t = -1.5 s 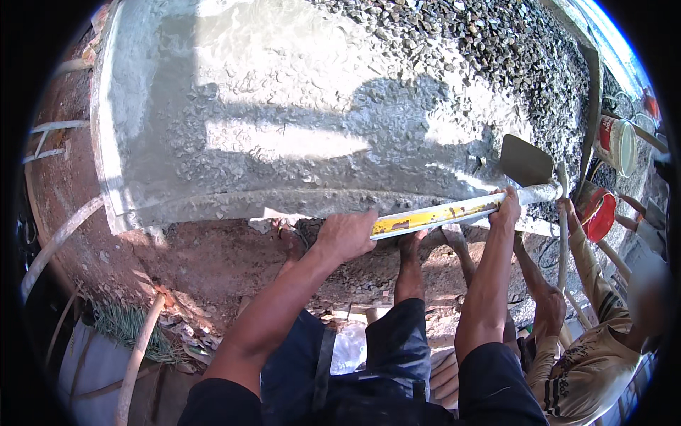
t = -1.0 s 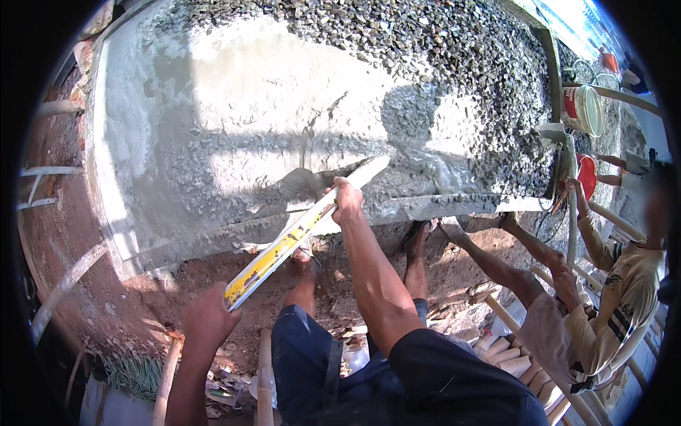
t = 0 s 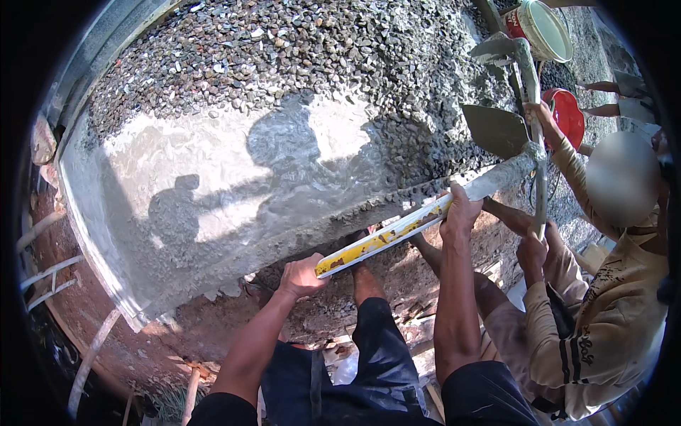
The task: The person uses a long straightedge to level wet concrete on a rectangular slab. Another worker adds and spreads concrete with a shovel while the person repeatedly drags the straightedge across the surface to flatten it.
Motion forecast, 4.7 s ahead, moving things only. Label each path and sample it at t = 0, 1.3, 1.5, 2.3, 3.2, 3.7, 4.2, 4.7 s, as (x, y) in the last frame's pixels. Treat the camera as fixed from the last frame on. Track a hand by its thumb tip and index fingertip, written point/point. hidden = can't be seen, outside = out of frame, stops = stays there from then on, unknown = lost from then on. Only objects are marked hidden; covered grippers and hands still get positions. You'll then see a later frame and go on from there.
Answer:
hoe with yellow and white handle: (431, 215) (266, 255) (309, 251) (308, 234) (218, 249) (337, 196) (265, 248) (190, 314)
left hand: (328, 277)/(319, 263) (201, 366)/(190, 353) (215, 349)/(204, 335) (245, 314)/(232, 298) (179, 354)/(167, 341) (255, 274)/(243, 250) (215, 329)/(203, 314) (168, 400)/(157, 395)
right hand: (452, 184)/(465, 183) (259, 247)/(267, 244) (303, 238)/(318, 229) (340, 188)/(341, 191) (225, 218)/(228, 220) (367, 153)/(369, 155) (290, 206)/(292, 208) (185, 299)/(192, 293)

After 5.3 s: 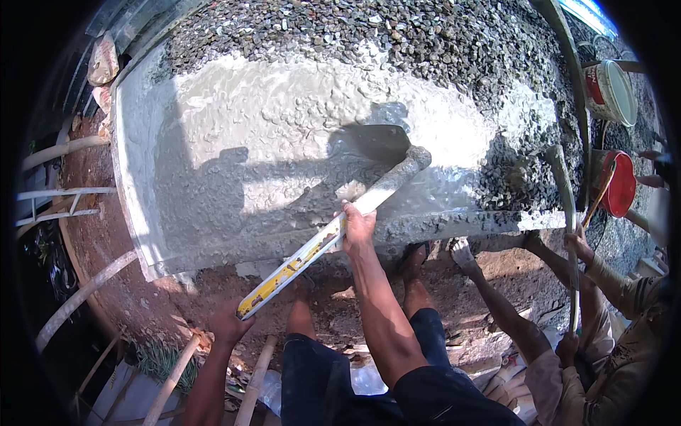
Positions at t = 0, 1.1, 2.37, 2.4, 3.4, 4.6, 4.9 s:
hoe with yellow and white handle: (340, 225) (371, 221) (374, 216) (364, 221) (336, 215) (205, 283) (204, 248)
left hand: (256, 317)/(246, 302) (293, 338)/(281, 323) (313, 333)/(297, 313) (302, 339)/(287, 319) (236, 298)/(225, 281) (145, 349)/(134, 335) (140, 337)/(130, 322)
right hand: (344, 201)/(355, 199) (363, 207)/(377, 205) (379, 187)/(386, 189) (370, 191)/(377, 191) (354, 186)/(361, 184) (208, 262)/(216, 257) (211, 223)/(215, 224)

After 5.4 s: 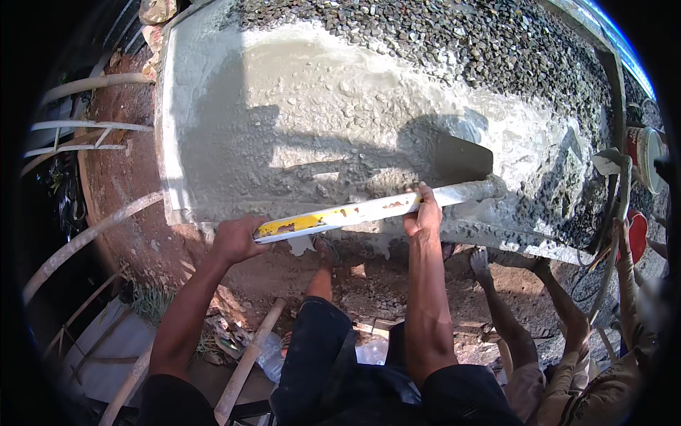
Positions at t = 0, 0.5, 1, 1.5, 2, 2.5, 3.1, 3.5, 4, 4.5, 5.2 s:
hoe with yellow and white handle: (394, 206) (401, 231) (268, 229) (218, 238) (242, 247) (241, 316) (289, 337) (264, 345) (240, 323) (225, 310) (218, 308)
left hand: (269, 243)/(266, 223) (313, 286)/(302, 267) (215, 322)/(203, 304) (199, 291)/(187, 274) (230, 281)/(232, 277) (232, 335)/(248, 337) (297, 352)/(305, 348) (212, 283)/(218, 283) (187, 278)/(192, 278) (189, 277)/(195, 272) (207, 282)/(211, 279)
right hand: (420, 186)/(423, 186) (435, 201)/(434, 204) (285, 204)/(292, 196) (436, 363)/(443, 356) (375, 352)/(384, 339) (292, 375)/(298, 350) (274, 389)/(303, 359) (267, 383)/(294, 361) (237, 359)/(270, 340) (242, 360)/(270, 335) (241, 363)/(262, 339)

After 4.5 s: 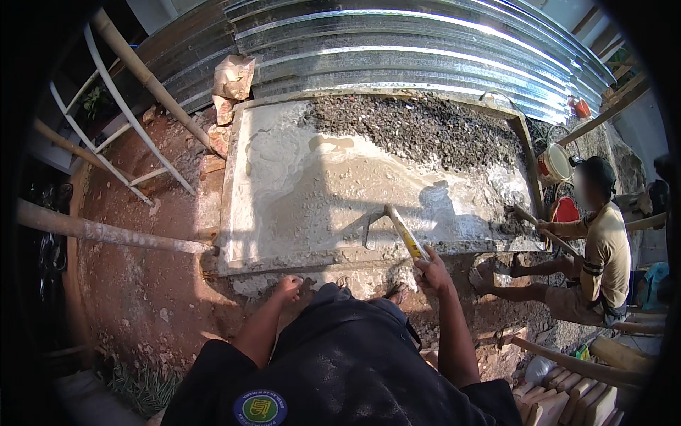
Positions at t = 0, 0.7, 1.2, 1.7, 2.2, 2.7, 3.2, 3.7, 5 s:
hoe with yellow and white handle: (404, 232) (400, 232) (402, 234) (404, 231) (412, 231) (415, 231) (416, 233) (419, 236) (453, 250)
left hand: (302, 280)/(302, 281) (325, 279)/(322, 282) (319, 285)/(316, 287) (319, 282)/(318, 285) (311, 277)/(310, 279) (323, 273)/(322, 273) (315, 274)/(315, 276) (321, 275)/(320, 277) (366, 290)/(363, 292)
right hand: (416, 262)/(424, 248) (417, 262)/(420, 250) (416, 263)/(419, 252) (411, 259)/(415, 251) (405, 251)/(409, 245) (407, 250)/(411, 244) (412, 259)/(414, 253) (418, 266)/(418, 258) (449, 276)/(444, 270)

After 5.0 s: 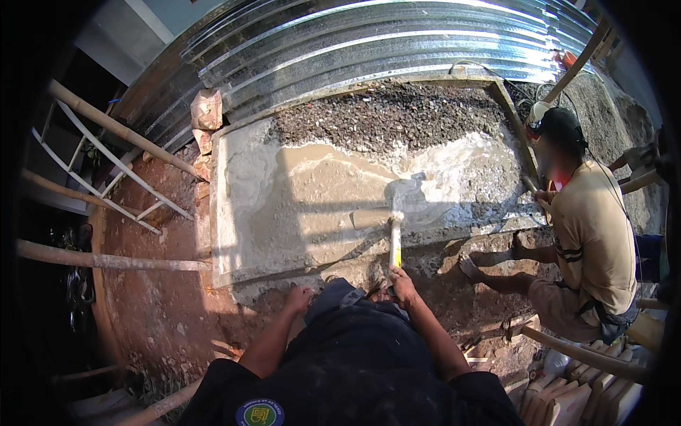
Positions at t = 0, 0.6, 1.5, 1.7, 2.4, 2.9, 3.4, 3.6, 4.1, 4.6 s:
hoe with yellow and white handle: (396, 243) (390, 243) (379, 251) (389, 254) (433, 231) (454, 225) (458, 218) (458, 218) (447, 221) (446, 233)
left hand: (313, 291)/(314, 292) (292, 278)/(293, 280) (282, 282)/(284, 286) (286, 285)/(288, 288) (337, 261)/(338, 263) (427, 235)/(423, 237) (432, 227)/(425, 231) (428, 233)/(421, 236) (424, 226)/(424, 239) (450, 227)/(450, 237)
right hand: (391, 271)/(389, 265) (389, 266)/(387, 268) (388, 272)/(378, 273) (404, 269)/(391, 271) (462, 236)/(446, 241) (478, 227)/(462, 235) (484, 219)/(468, 227) (481, 218)/(464, 225) (458, 228)/(449, 240) (497, 312)/(495, 286)

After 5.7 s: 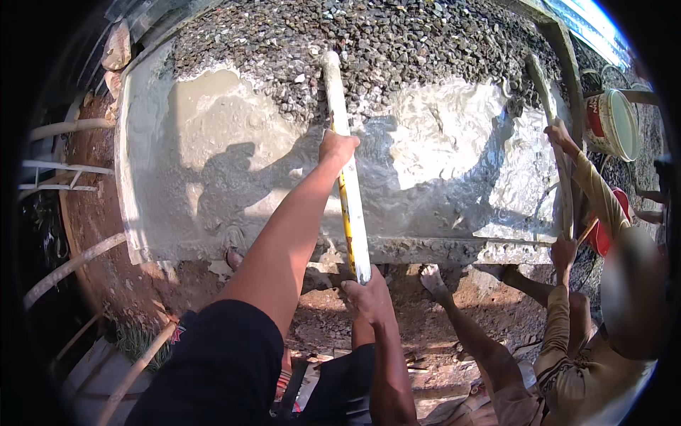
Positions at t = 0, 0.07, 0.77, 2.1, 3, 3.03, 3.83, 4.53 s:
hoe with yellow and white handle: (345, 160) (344, 162) (407, 120) (456, 191) (411, 52) (411, 54) (332, 47) (366, 98)
left hand: (355, 131)/(344, 131) (356, 147)/(344, 147) (418, 97)/(398, 87) (464, 173)/(456, 148) (411, 74)/(389, 40) (408, 86)/(388, 52) (361, 65)/(342, 60) (382, 110)/(357, 102)
right hand: (342, 274)/(351, 266) (344, 292)/(355, 282) (392, 229)/(396, 224) (404, 282)/(400, 277) (384, 115)/(385, 117) (385, 130)/(385, 131) (332, 206)/(346, 196) (351, 216)/(350, 216)

